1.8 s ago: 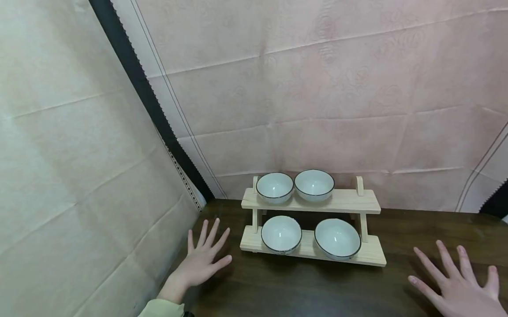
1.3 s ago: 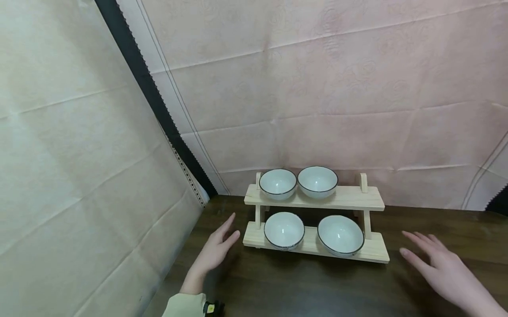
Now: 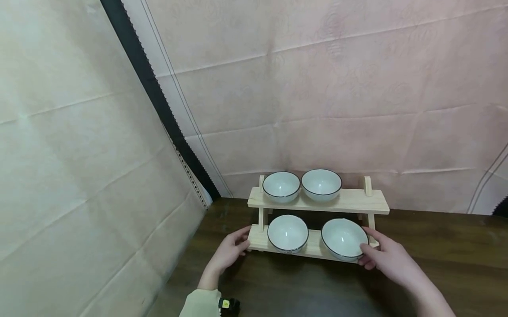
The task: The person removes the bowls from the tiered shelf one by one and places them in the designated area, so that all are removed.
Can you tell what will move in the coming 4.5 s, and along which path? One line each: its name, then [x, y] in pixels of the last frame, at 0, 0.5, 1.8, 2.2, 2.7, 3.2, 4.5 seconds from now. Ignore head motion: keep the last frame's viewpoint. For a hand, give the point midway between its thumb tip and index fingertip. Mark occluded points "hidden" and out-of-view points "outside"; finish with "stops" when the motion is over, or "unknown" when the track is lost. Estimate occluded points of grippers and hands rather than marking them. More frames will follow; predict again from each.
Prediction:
white bowl with dark rim: [344, 239] [346, 238] [344, 255] [337, 274] [317, 286] [283, 291] [255, 278]
right hand: [360, 236] [362, 237] [361, 247] [347, 259] [328, 270] [295, 276] [270, 270]

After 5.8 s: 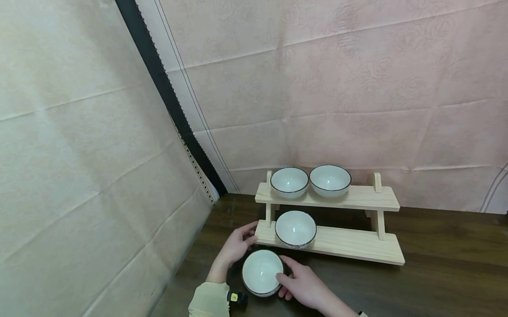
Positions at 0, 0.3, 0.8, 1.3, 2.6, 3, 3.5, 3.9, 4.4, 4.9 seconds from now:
right hand: [275, 266] [275, 265] [278, 261] [280, 258] [310, 230] [312, 221] [309, 223] stops

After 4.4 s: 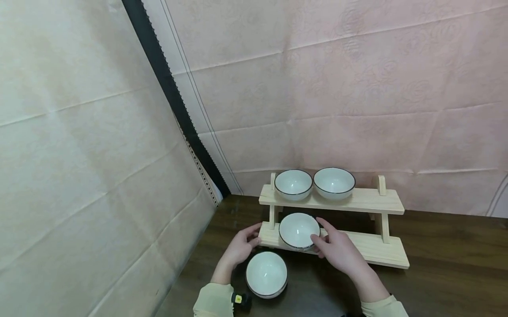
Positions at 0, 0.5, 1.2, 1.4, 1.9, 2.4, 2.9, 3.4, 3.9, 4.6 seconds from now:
white bowl with dark rim: [299, 232] [300, 231] [299, 232] [299, 232] [301, 233] [304, 233] [303, 237] [305, 236] [303, 239] [310, 243]
right hand: [312, 228] [312, 228] [312, 228] [312, 228] [314, 230] [316, 231] [316, 233] [318, 232] [317, 233] [323, 235]

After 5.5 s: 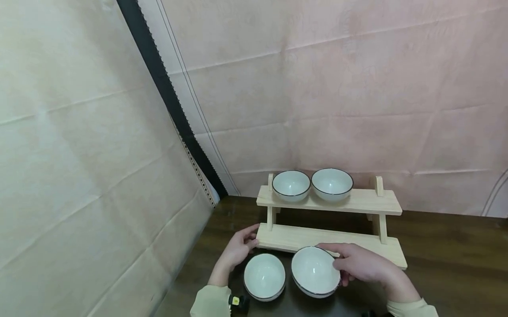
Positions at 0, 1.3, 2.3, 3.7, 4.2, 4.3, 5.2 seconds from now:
white bowl with dark rim: [316, 272] [314, 288] stops
left hand: [257, 234] [258, 233] [258, 233] [257, 233] [252, 220] [250, 216] [256, 194]
right hand: [324, 257] [318, 272] [317, 269] [317, 264] [323, 242] [326, 237] [355, 190]

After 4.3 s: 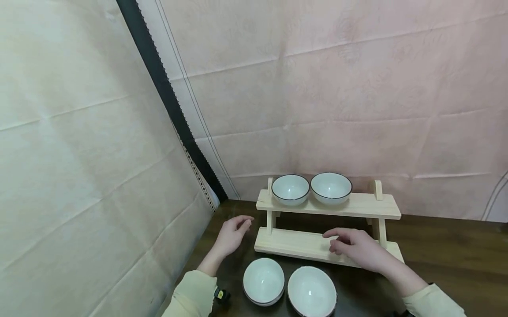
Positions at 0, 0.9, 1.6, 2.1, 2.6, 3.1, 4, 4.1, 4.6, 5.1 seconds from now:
left hand: [250, 220] [256, 197] [261, 195] stops
right hand: [325, 241] [353, 193] [346, 184] [345, 186] stops

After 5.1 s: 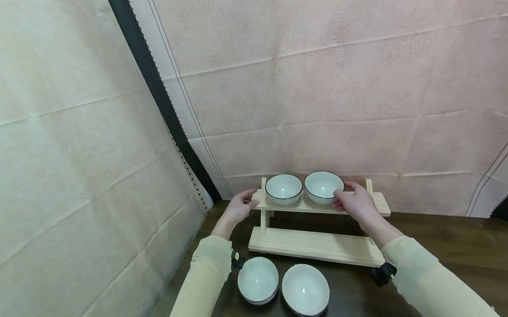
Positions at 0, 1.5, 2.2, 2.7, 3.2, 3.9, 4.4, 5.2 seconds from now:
white bowl with dark rim: [324, 188] [338, 216] [351, 266] [355, 279] [360, 294] [362, 299] stops
right hand: [337, 187] [351, 224] [365, 268] unknown

